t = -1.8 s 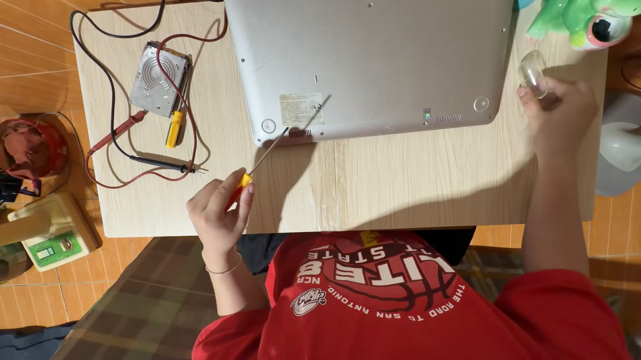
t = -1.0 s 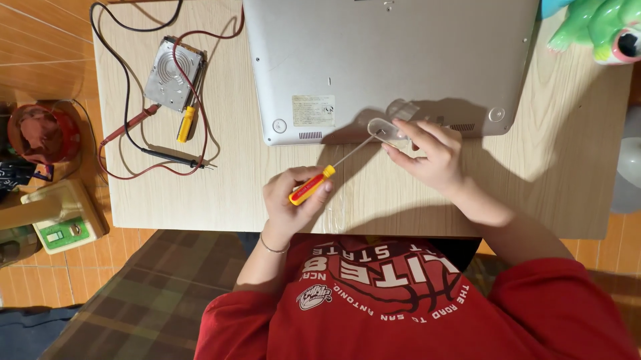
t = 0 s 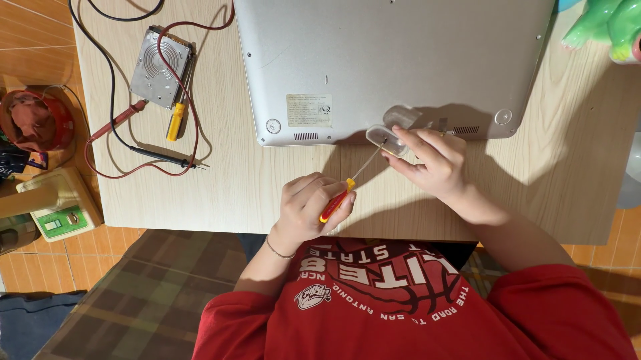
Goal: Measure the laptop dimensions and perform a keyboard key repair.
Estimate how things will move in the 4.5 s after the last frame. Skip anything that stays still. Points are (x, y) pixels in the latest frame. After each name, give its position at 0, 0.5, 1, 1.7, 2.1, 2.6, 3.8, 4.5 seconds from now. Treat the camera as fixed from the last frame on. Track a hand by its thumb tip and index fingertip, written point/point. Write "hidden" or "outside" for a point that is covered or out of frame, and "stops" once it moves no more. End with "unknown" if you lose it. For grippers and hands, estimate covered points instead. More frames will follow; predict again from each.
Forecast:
red and yellow screwdriver: (350, 185) (337, 185) (328, 181) (324, 178) (317, 179) (306, 174) (230, 108) (234, 107)
small clear plastic case: (387, 141) (387, 140) (380, 144) (562, 119) (555, 111) (558, 114) hidden hidden
silver laptop: (391, 54) (391, 54) (391, 54) (391, 54) (391, 54) (397, 44) (414, 41) (414, 41)
left hand: (353, 192)/(342, 187) (343, 191)/(331, 185) (328, 186)/(320, 181) (320, 181)/(316, 178) (313, 180)/(309, 176) (301, 176)/(297, 173) (224, 110)/(227, 114) (229, 110)/(231, 113)
right hand: (387, 152)/(396, 128) (388, 152)/(397, 129) (382, 158)/(391, 132) (549, 142)/(569, 125) (553, 122)/(595, 104) (547, 41)/(537, 37) (394, 82)/(393, 59) (293, 73)/(285, 64)

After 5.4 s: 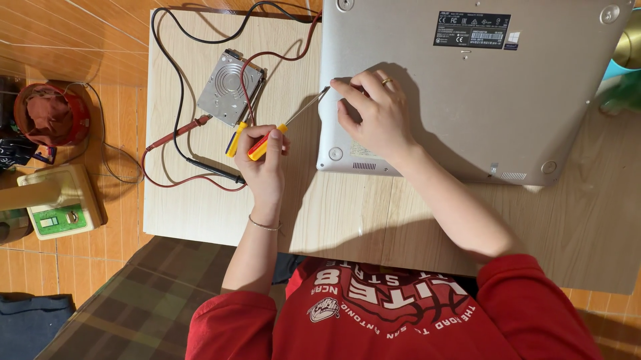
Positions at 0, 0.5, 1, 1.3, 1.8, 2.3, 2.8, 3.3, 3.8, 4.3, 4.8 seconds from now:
red and yellow screwdriver: (280, 129) (278, 128) (276, 129) (277, 129) (276, 129) (272, 129) (267, 126) (268, 127) (269, 127) (244, 132) (242, 132)
left hand: (275, 132)/(274, 135) (272, 131)/(273, 134) (270, 130)/(272, 134) (270, 130)/(272, 134) (269, 130)/(270, 133) (263, 128)/(268, 132) (257, 126)/(262, 129) (258, 127)/(264, 129) (258, 127)/(265, 130) (238, 135)/(242, 136) (234, 137)/(237, 137)

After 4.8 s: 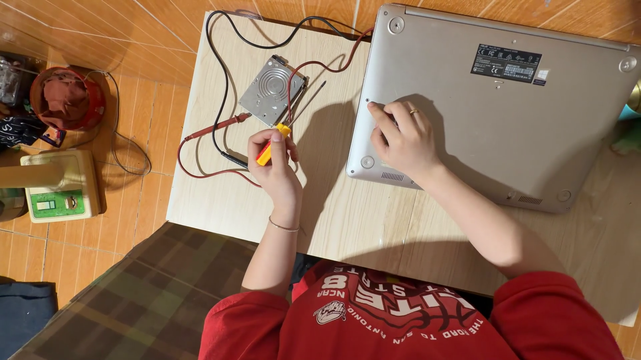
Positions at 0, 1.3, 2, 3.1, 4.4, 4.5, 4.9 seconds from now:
red and yellow screwdriver: (282, 131) (294, 128) (337, 178) hidden hidden hidden hidden
left hand: (275, 134)/(277, 135) (285, 128)/(288, 131) (330, 183)/(329, 173) (406, 177)/(382, 193) (419, 188)/(393, 198) (400, 190)/(390, 197) (406, 197)/(401, 195)
right hand: (381, 124)/(372, 107) (380, 121)/(371, 104) (412, 188)/(405, 168) (418, 196)/(410, 182) (408, 176)/(411, 170) stops

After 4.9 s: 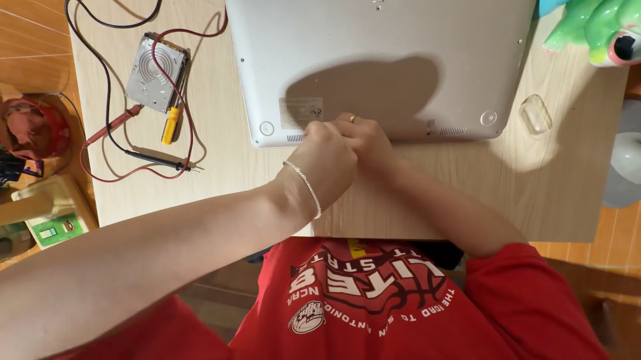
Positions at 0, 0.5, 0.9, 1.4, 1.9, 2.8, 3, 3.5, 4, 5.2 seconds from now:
red and yellow screwdriver: hidden hidden hidden hidden hidden hidden hidden (209, 124) (212, 122) (228, 124)
left hand: (315, 167)/(312, 167) (316, 138)/(301, 151) (318, 168)/(322, 166) (297, 174)/(303, 170) (310, 185)/(315, 179) (291, 172)/(289, 170) (265, 170)/(277, 155) (227, 144)/(222, 125) (241, 131)/(233, 113) (319, 134)/(329, 124)
right hand: (325, 146)/(319, 135) (325, 140)/(321, 137) (336, 154)/(329, 147) (324, 141)/(326, 138) (332, 153)/(327, 142) (328, 147)/(325, 141) (314, 147)/(315, 142) (317, 158)/(318, 139) (357, 157)/(351, 124) outside

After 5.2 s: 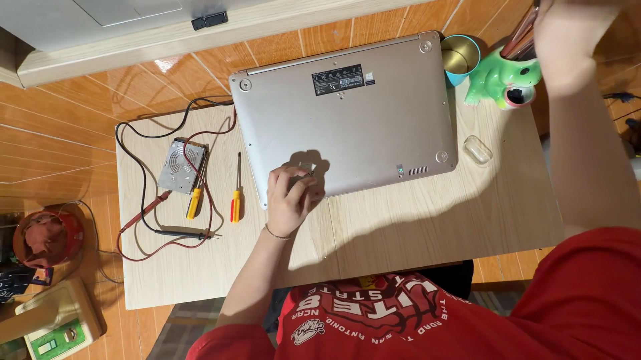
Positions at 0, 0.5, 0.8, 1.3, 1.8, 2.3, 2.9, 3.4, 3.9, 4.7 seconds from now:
makeup brush with reddish-brown handle: (521, 35) (501, 30) (360, 159) (386, 78) (415, 105) (321, 68) (411, 96) (332, 130) (306, 162) (292, 201)
left hand: (305, 189)/(312, 180) (315, 194)/(320, 188) (361, 198)/(349, 158) (386, 84)/(386, 81) (417, 74)/(414, 80) (320, 70)/(317, 69) (419, 105)/(413, 94) (347, 145)/(340, 133) (306, 169)/(310, 165) (290, 200)/(293, 194)
right hand: (560, 3)/(562, 8) (583, 8)/(578, 6) (397, 127)/(398, 129) (462, 95)/(451, 91) (475, 92)/(436, 92) (474, 94)/(434, 93) (471, 95)/(438, 89) (477, 96)/(441, 91) stops

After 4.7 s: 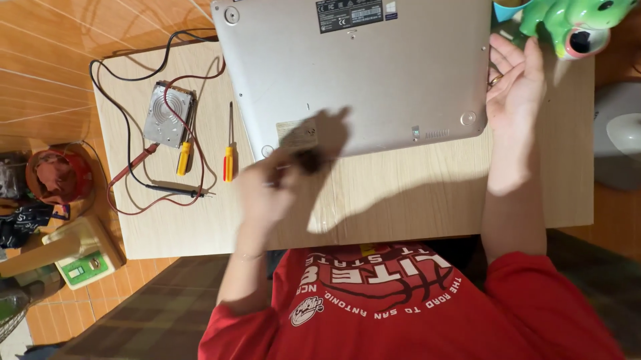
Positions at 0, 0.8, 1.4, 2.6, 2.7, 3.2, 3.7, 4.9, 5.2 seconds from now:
silver laptop: (356, 70) (356, 70) (356, 70) (356, 70) (356, 70) (356, 70) (349, 60) (494, 109) (507, 115)
makeup brush with reddish-brown handle: (292, 167) (226, 173) (375, 152) outside outside outside outside hidden hidden
left hand: (292, 165)/(296, 158) (224, 155)/(224, 160) (362, 170)/(371, 151) (349, 119)/(358, 115) (348, 119)/(358, 114) (311, 99)/(320, 92) (243, 89)/(225, 69) (319, 98)/(324, 89) (330, 96)/(326, 80)
right hand: (537, 40)/(490, 36) (520, 41)/(493, 31) (435, 135)/(417, 125) outside outside outside (469, 32)/(459, 39) unknown

